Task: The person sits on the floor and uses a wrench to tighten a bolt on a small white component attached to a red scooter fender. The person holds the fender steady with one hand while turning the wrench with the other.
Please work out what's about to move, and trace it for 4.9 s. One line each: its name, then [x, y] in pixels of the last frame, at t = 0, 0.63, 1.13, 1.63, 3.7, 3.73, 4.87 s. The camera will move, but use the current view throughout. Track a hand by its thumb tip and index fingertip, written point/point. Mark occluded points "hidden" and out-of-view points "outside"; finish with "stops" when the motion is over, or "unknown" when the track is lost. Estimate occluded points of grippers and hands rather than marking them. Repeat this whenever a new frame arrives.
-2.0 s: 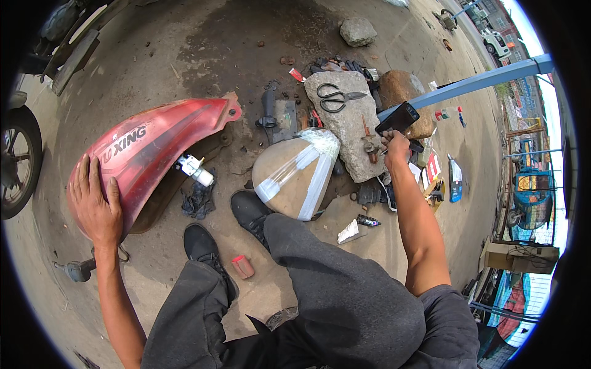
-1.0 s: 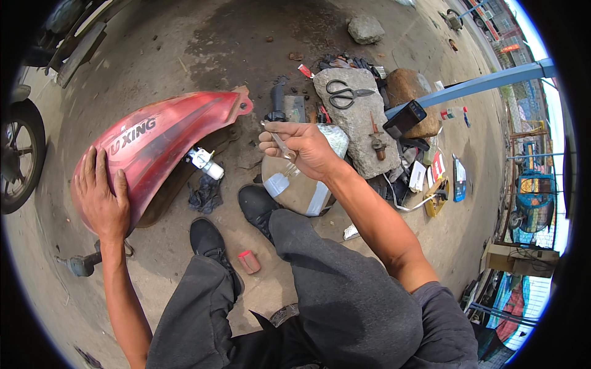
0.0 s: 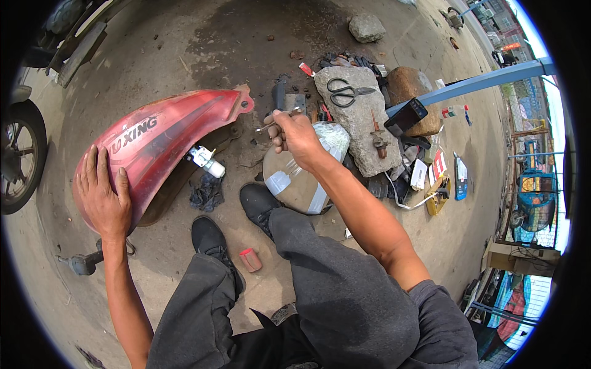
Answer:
small silver wrench: [277, 121] [276, 118] [270, 115] [262, 115] [255, 116] stops
right hand: [276, 114]/[269, 124] [270, 114]/[268, 123] [272, 107]/[267, 119] [266, 106]/[259, 115] [260, 105]/[252, 115] stops

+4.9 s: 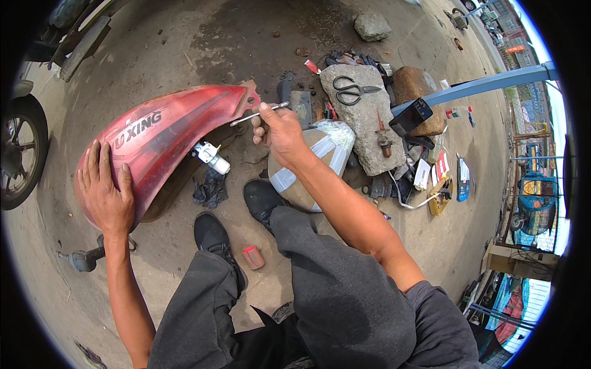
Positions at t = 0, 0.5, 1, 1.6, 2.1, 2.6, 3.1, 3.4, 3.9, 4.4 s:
small silver wrench: [260, 113] [259, 114] [259, 114] [255, 116] [236, 125] [239, 127] [234, 127] [233, 127] [231, 129] [229, 135]
right hand: [264, 103]/[256, 114] [264, 103]/[255, 114] [263, 104]/[254, 115] [257, 109]/[251, 115] [239, 114]/[233, 128] [242, 116]/[235, 125] [238, 117]/[236, 129] [237, 122]/[234, 130] [234, 125]/[231, 126] [228, 130]/[229, 135]

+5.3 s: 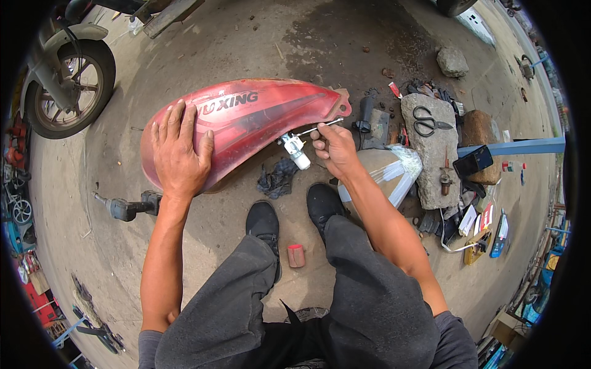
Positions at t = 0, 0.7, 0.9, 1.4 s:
small silver wrench: [319, 127] [319, 128] [317, 130] [310, 138]
right hand: [322, 125]/[319, 131] [319, 125]/[317, 132] [318, 128]/[316, 131] [308, 132]/[304, 133]

